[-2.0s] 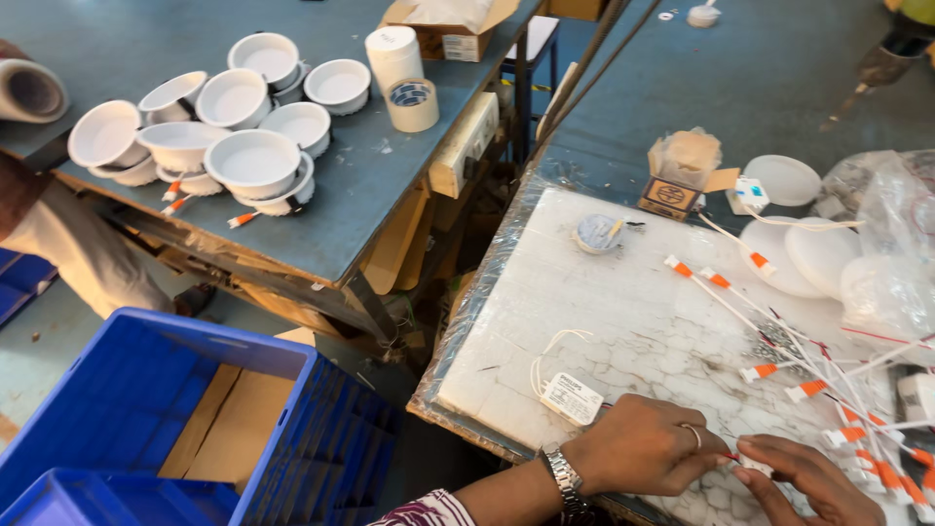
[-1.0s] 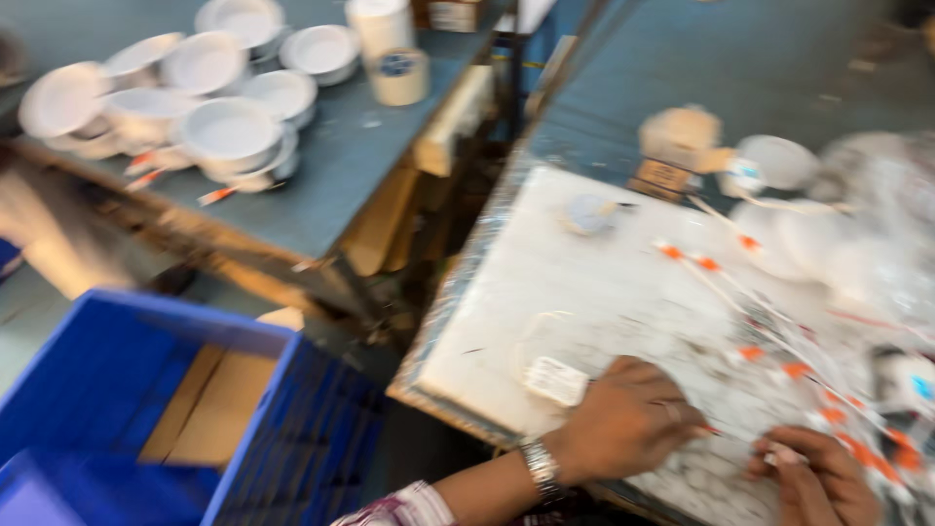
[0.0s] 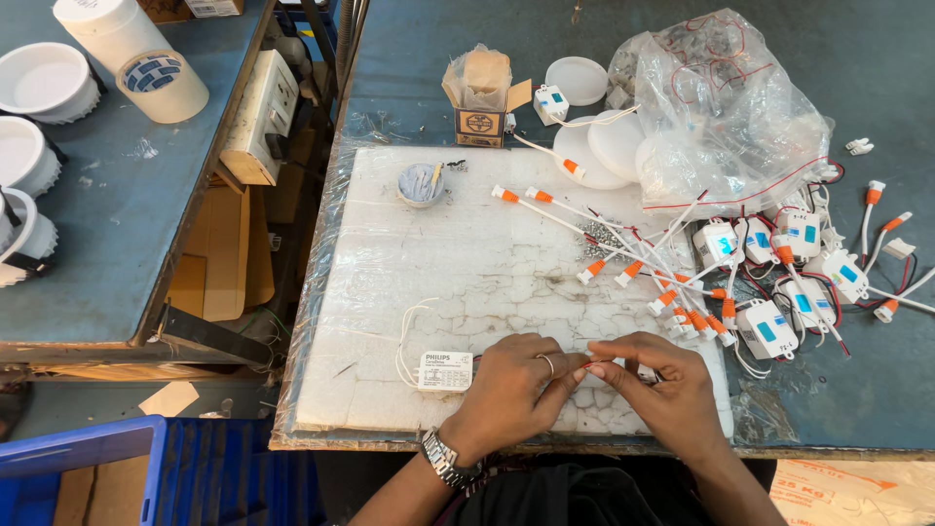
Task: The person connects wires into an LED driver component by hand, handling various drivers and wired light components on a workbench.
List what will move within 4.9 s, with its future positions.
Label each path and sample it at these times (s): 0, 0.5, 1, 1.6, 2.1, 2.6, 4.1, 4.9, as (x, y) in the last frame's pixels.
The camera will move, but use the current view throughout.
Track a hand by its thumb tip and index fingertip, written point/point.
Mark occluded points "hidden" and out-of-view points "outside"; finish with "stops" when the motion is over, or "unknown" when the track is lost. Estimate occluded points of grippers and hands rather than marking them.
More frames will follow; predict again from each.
white Philips LED driver with wires: (446, 371) (457, 360) (483, 375) (467, 348) (441, 330) (432, 328) stops
small white push terminal block: (647, 374) (645, 354) (628, 346) (608, 336) hidden hidden (628, 332) (626, 338)
left hand: (583, 377)/(585, 366) (475, 387)/(478, 335) (500, 399)/(511, 349) (476, 373)/(486, 326) (563, 337)/(564, 325) (552, 330)/(547, 328) (555, 333)/(551, 327) (556, 338)/(551, 336)
right hand: (598, 373)/(593, 347) (604, 357)/(605, 341) (645, 318)/(629, 301) (566, 354)/(573, 356) (573, 342)/(574, 338) (599, 323)/(581, 324) (585, 338)/(584, 337) (585, 340)/(583, 337)

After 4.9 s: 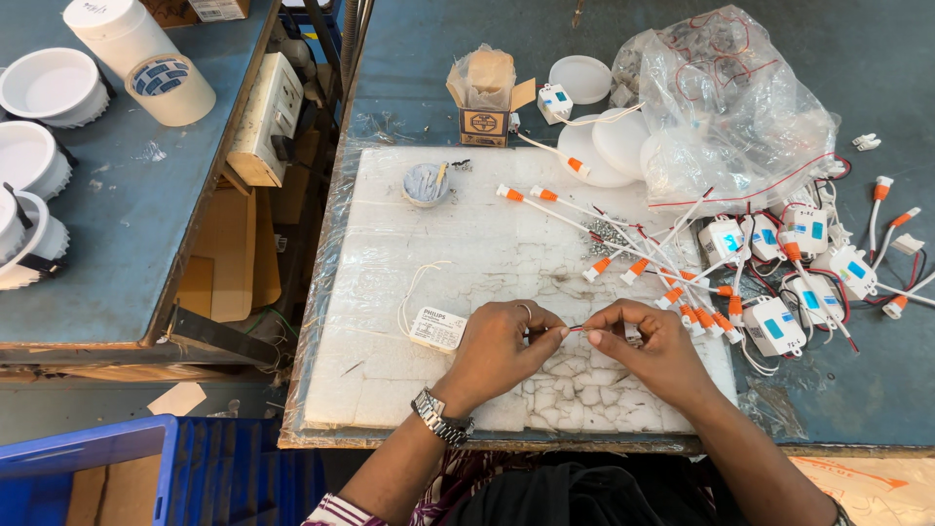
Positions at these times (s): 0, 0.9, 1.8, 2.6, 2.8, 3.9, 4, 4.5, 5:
small white push terminal block: (633, 335) hidden (632, 343) (631, 332) (631, 330) (620, 325) (618, 324) (605, 315) (621, 283)
right hand: (592, 337)/(589, 334) (591, 338)/(592, 328) (591, 333)/(591, 325) (579, 329)/(583, 325) (590, 329)/(581, 331) (582, 323)/(582, 324) (596, 316)/(584, 314) (606, 326)/(598, 306) (616, 300)/(609, 270)

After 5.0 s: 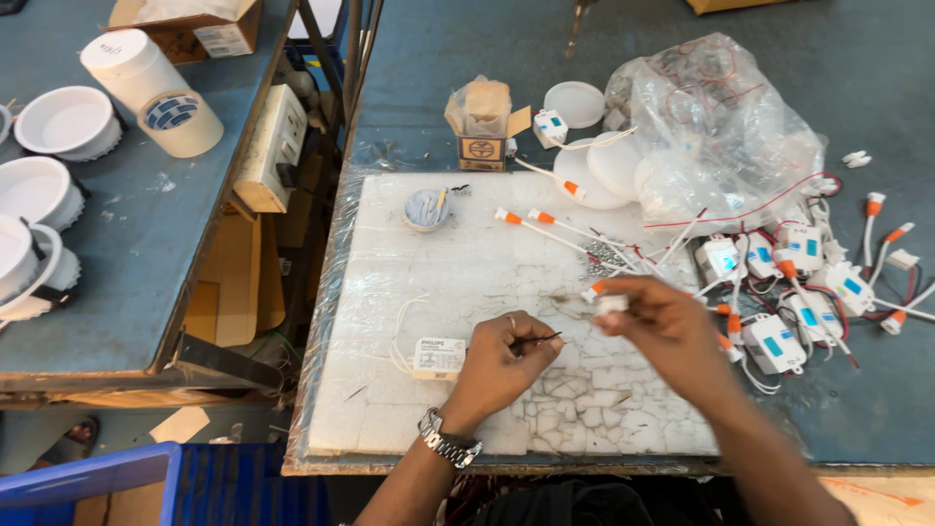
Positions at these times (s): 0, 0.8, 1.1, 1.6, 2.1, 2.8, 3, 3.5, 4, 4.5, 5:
small white push terminal block: (612, 304) (580, 335) stops
left hand: (556, 347)/(549, 347) (559, 347)/(554, 344) (565, 347)/(554, 350) (561, 349)/(565, 332) (557, 347)/(555, 345) (562, 350)/(555, 350) (561, 350)/(555, 350) (558, 357)/(554, 350) (556, 352)/(551, 351) (555, 351)/(550, 349) (582, 355)/(563, 332)
right hand: (608, 321)/(601, 291) (577, 352)/(571, 313) (572, 350)/(574, 326) (586, 338)/(575, 324) (587, 341)/(577, 326) (578, 347)/(590, 323) (577, 348)/(593, 328) (580, 347)/(570, 326) (573, 355)/(567, 337) (580, 349)/(576, 327) (585, 349)/(575, 322)

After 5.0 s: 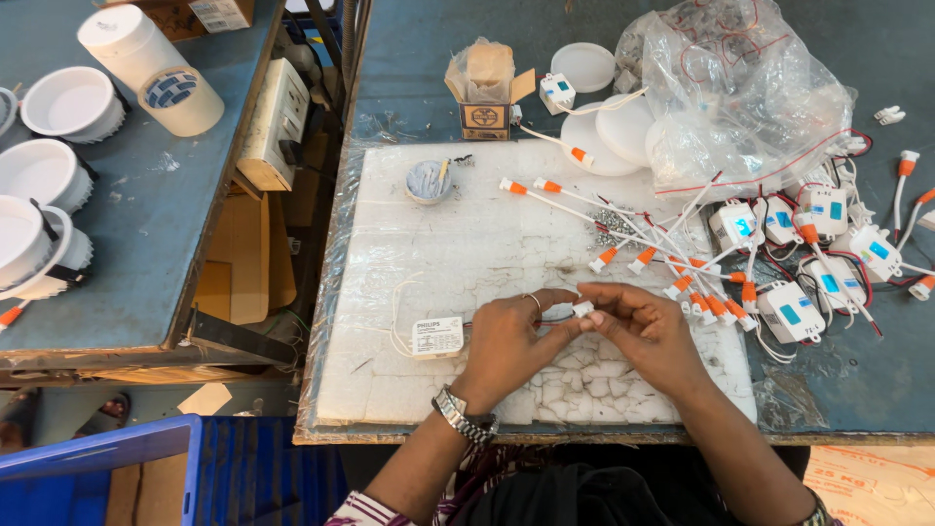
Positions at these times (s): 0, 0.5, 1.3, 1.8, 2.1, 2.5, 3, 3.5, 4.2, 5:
small white push terminal block: (583, 308) (577, 290) (572, 323) (572, 324) (572, 326) (574, 329) (577, 319) (586, 311) (569, 325) (565, 324)
white cable with orange plug: (676, 224) (682, 216) (628, 299) (623, 297) (624, 294) (629, 288) (653, 303) (667, 321) (638, 343) (647, 351)
left hand: (591, 324)/(571, 302) (557, 306)/(568, 296) (561, 324)/(587, 285) (560, 328)/(583, 288) (570, 326)/(585, 284) (568, 330)/(591, 284) (574, 335)/(593, 291) (599, 321)/(593, 303) (609, 335)/(597, 331) (594, 336)/(599, 323)
right hand: (595, 319)/(585, 291) (689, 197)/(731, 170) (623, 305)/(616, 293) (621, 305)/(616, 294) (622, 300)/(618, 290) (625, 296)/(624, 284) (630, 296)/(632, 279) (665, 338)/(651, 299) (638, 356)/(636, 344) (647, 362)/(638, 349)

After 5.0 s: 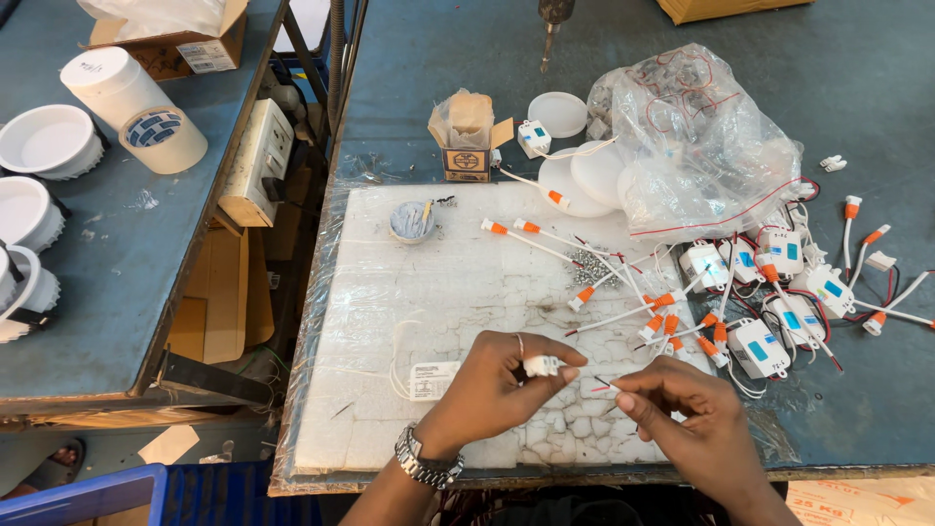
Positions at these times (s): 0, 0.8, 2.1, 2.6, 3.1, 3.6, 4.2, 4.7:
small white push terminal block: (544, 365) (550, 373) (568, 374) stops
left hand: (571, 377)/(576, 364) (559, 394)/(559, 352) (582, 393)/(578, 381) (585, 395)/(581, 382) (580, 392)/(582, 381) (580, 394)/(581, 382) (586, 395)/(585, 379) (577, 383)/(579, 371)
right hand: (623, 401)/(614, 389) (633, 393)/(630, 382) (625, 400)/(621, 381) (625, 399)/(622, 379) (625, 398)/(621, 379) (628, 396)/(624, 378) (621, 394)/(619, 375) (598, 381)/(601, 383)

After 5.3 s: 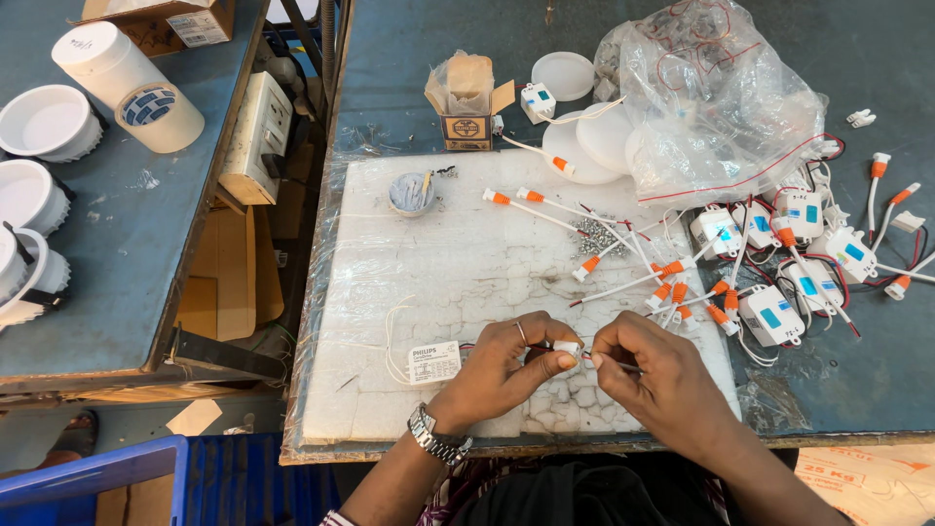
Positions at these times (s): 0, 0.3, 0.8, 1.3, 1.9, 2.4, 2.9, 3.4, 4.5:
white Philips LED driver with wires: (434, 362) (434, 363) (432, 369) (430, 374) (428, 376) (425, 377) (421, 376) (412, 372) (417, 360)
white cable with orange plug: (627, 364) (630, 364) (622, 352) (641, 360) (640, 357) (631, 358) (621, 353) (628, 349) (645, 352)
left hand: (574, 361)/(573, 348) (576, 367)/(577, 347) (576, 362)/(572, 343) (573, 360)/(567, 347) (576, 365)/(569, 346) (575, 369)/(566, 351) (572, 367)/(563, 344) (538, 353)/(539, 351) (568, 365)/(563, 339)
right hand: (597, 363)/(607, 356) (599, 368)/(608, 353) (592, 350)/(600, 345) (582, 364)/(594, 353) (580, 363)/(590, 350) (586, 359)/(593, 353) (580, 351)/(588, 346) (596, 353)/(601, 349) (604, 353)/(606, 345)

